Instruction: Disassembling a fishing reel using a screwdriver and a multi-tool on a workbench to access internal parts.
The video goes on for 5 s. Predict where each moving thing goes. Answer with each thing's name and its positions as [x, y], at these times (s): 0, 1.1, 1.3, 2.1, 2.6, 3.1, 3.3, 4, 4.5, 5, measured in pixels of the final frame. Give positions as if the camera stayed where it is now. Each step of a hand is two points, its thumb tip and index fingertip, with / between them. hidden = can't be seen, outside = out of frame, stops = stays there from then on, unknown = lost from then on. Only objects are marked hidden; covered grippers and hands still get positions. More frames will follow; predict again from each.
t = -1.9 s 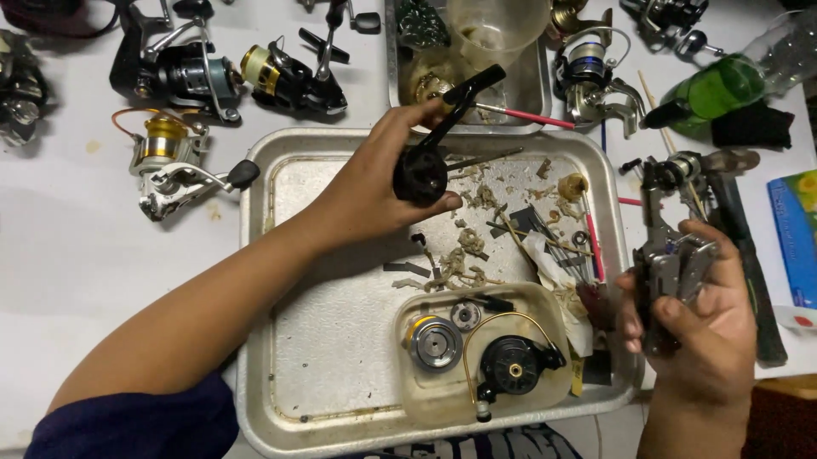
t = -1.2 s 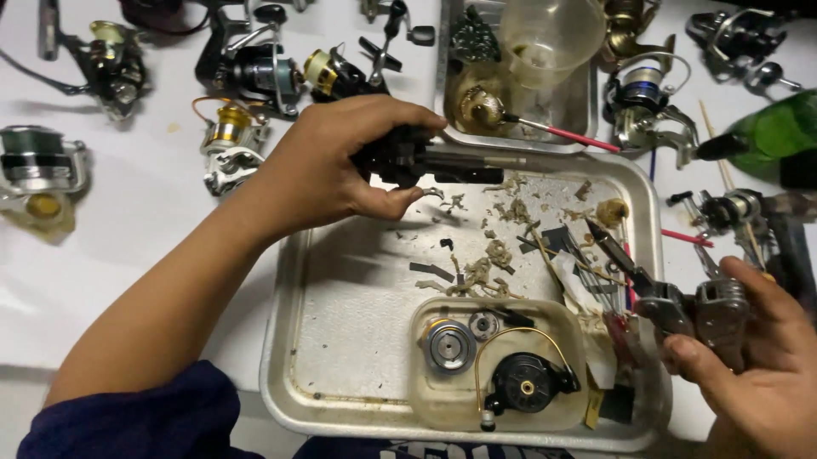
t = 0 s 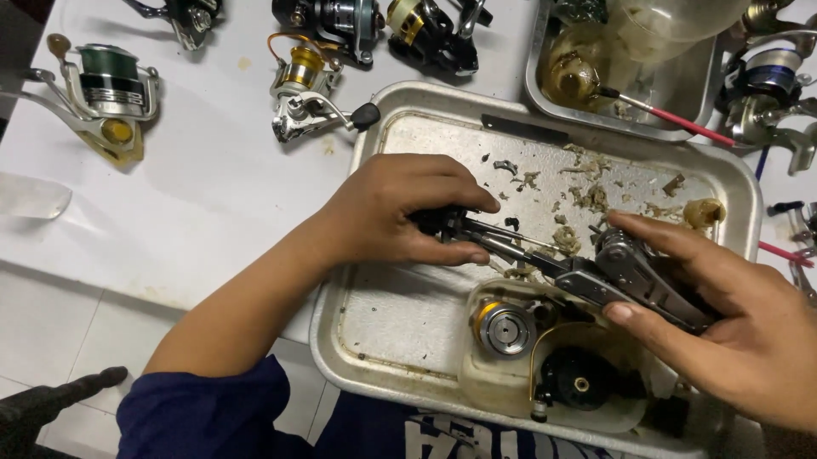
black fishing reel body: [440, 222] [444, 237] [443, 238] [444, 240] [443, 248] [447, 263] [448, 266] [450, 271] stops
silver folding multi-tool: [628, 283] [621, 294] [620, 294] [620, 295] [619, 299] [615, 302] [613, 302] [609, 309] [609, 311] [605, 314]
left hand: [481, 263]/[492, 213] [481, 262]/[493, 230] [480, 264]/[491, 231] [482, 262]/[490, 235] [486, 277]/[493, 243] [490, 285]/[485, 263] [491, 284]/[486, 262] [491, 287]/[487, 266] stops
right hand: [614, 315]/[614, 216] [607, 325]/[610, 230] [609, 326]/[609, 230] [609, 327]/[609, 235] [604, 330]/[598, 245] [598, 332]/[587, 248] [596, 332]/[592, 247] [593, 330]/[600, 256] [587, 332]/[598, 260] [583, 331]/[599, 270]

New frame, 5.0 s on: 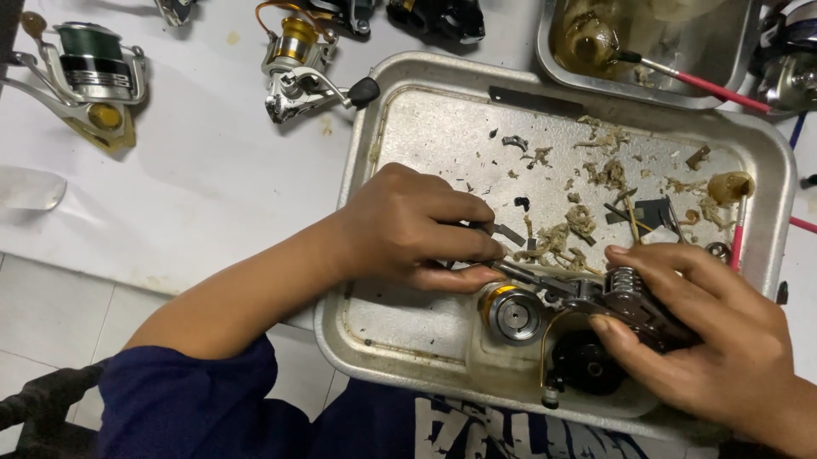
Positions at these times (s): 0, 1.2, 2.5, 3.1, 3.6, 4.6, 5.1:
black fishing reel body: [454, 260] [451, 255] [465, 229] [468, 230] [445, 248] [443, 42] [566, 88]
silver folding multi-tool: [622, 301] [617, 296] [628, 292] [623, 297] [657, 311] outside outside
left hand: [497, 276]/[493, 257] [497, 272]/[490, 250] [502, 281]/[491, 255] [502, 280]/[491, 255] [499, 290]/[500, 238] [427, 24]/outside [583, 133]/[596, 55]
right hand: [598, 318]/[616, 253] [596, 315]/[615, 250] [594, 316]/[613, 252] [594, 316]/[617, 257] [617, 318]/[630, 256] outside [798, 337]/outside

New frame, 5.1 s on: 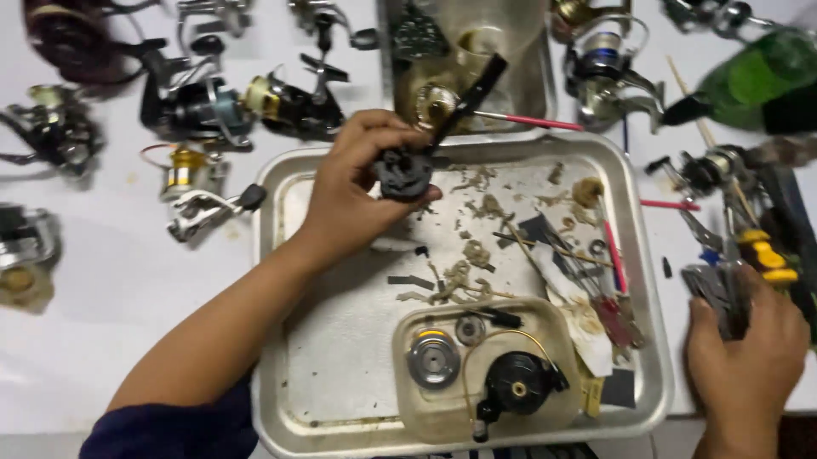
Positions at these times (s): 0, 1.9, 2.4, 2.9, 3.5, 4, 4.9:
black fishing reel body: [408, 166] [334, 232] [309, 214] [318, 214] [333, 233] [336, 235] [340, 253]
left hand: [436, 196]/[421, 137] [376, 244]/[361, 206] [346, 225]/[311, 192] [350, 229]/[322, 189] [363, 248]/[343, 211] [365, 251]/[347, 211] [375, 280]/[345, 231]
right hand: [704, 307]/[747, 270] [692, 309]/[699, 293] [390, 262]/[381, 250] [378, 256]/[383, 248] [365, 233]/[364, 227] [354, 232]/[357, 229] [364, 229]/[363, 224]

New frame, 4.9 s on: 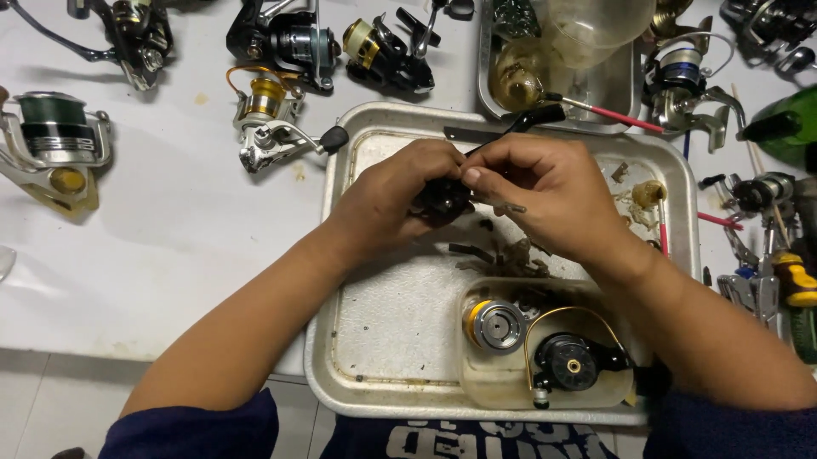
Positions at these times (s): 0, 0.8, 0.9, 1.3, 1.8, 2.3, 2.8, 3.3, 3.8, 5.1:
black fishing reel body: [443, 196] [441, 210] [439, 211] [431, 190] [420, 184] [430, 183] [498, 158] [553, 122] [542, 135] [539, 160]
red-handled screwdriver: [649, 303] [649, 303] [649, 303] [649, 303] [656, 301] [648, 304] [758, 231] outside outside [778, 76]
left hand: [470, 229]/[458, 173] [467, 223]/[459, 179] [464, 218]/[457, 179] [456, 207]/[432, 172] [448, 203]/[410, 171] [455, 200]/[432, 164] [523, 187]/[511, 132] [569, 159]/[576, 98] [557, 169]/[561, 114] [545, 195]/[566, 144]
right hand: [467, 177]/[463, 173] [461, 189]/[453, 179] [462, 190]/[454, 178] [621, 166]/[623, 156] [667, 315]/[668, 300] [653, 327]/[675, 312] unknown

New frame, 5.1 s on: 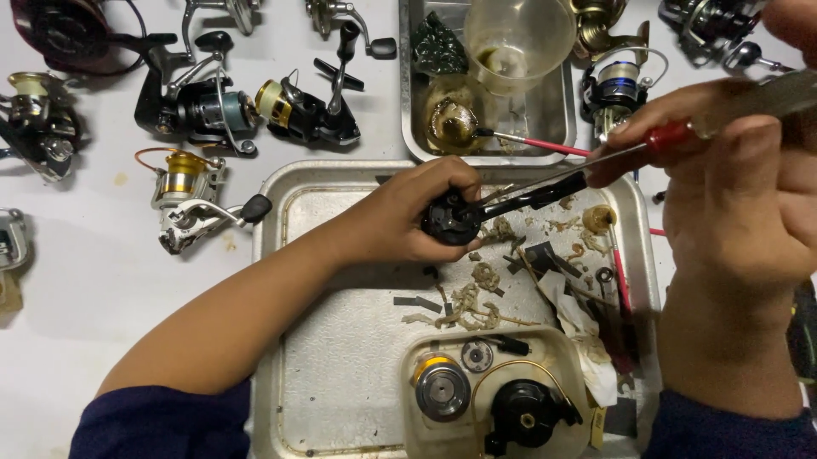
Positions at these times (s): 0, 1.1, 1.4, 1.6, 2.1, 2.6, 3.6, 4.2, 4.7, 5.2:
red-handled screwdriver: [654, 143] [624, 132] [621, 130] [622, 135] [625, 136] [623, 142] [615, 139] [622, 143] [620, 150] [625, 142]
left hand: [468, 250]/[478, 199] [470, 255]/[488, 216] [467, 255]/[485, 218] [468, 256]/[481, 221] [472, 257]/[480, 223] [473, 256]/[482, 219] [471, 257]/[480, 220] [466, 250]/[480, 210] [466, 256]/[479, 220] [464, 250]/[478, 210]
right hand: [751, 125]/[763, 16] [683, 110]/[666, 94] [726, 102]/[691, 61] [678, 122]/[682, 84] [694, 125]/[680, 88] [714, 115]/[690, 99] [695, 122]/[688, 58] [657, 127]/[706, 81] [657, 139]/[704, 83] [660, 124]/[659, 113]

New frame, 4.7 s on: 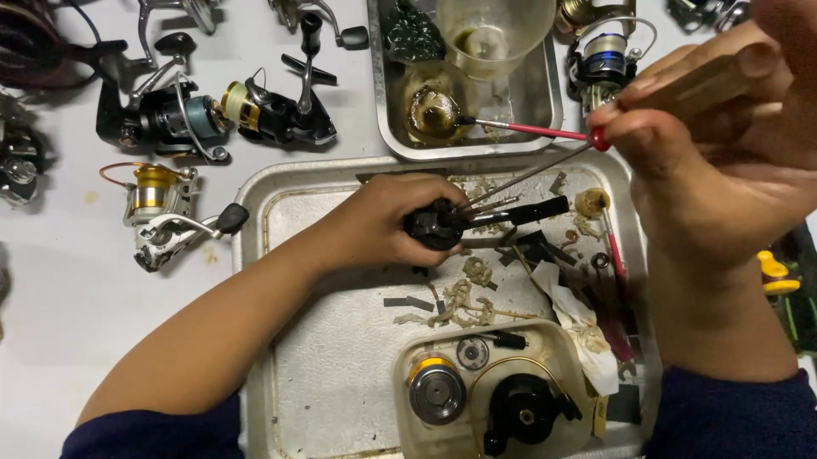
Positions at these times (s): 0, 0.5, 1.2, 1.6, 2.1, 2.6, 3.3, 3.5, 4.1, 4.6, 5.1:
black fishing reel body: [438, 223] [435, 214] [430, 210] [431, 212] [433, 217] [432, 214] [415, 198] [413, 196] [414, 203] stops
red-handled screwdriver: [599, 139] [605, 128] [594, 134] [605, 117] [610, 118] [622, 132] [607, 274] [606, 274] [603, 259] [594, 278] [589, 296]
left hand: [452, 254]/[462, 216] [449, 248]/[460, 205] [449, 243]/[458, 201] [452, 244]/[459, 203] [453, 248]/[460, 206] [449, 242]/[456, 196] [445, 212]/[434, 184] [428, 196]/[428, 173] [416, 177]/[419, 171] [405, 165]/[418, 171] [436, 195]/[441, 204]
right hand: [639, 123]/[688, 58] [642, 106]/[641, 93] [701, 118]/[630, 62] [691, 85]/[646, 92] [703, 86]/[647, 66] [677, 114]/[658, 93] [632, 311]/[634, 251] [610, 299]/[629, 262] [612, 281]/[610, 251] [615, 281]/[591, 301] [591, 317]/[593, 296]

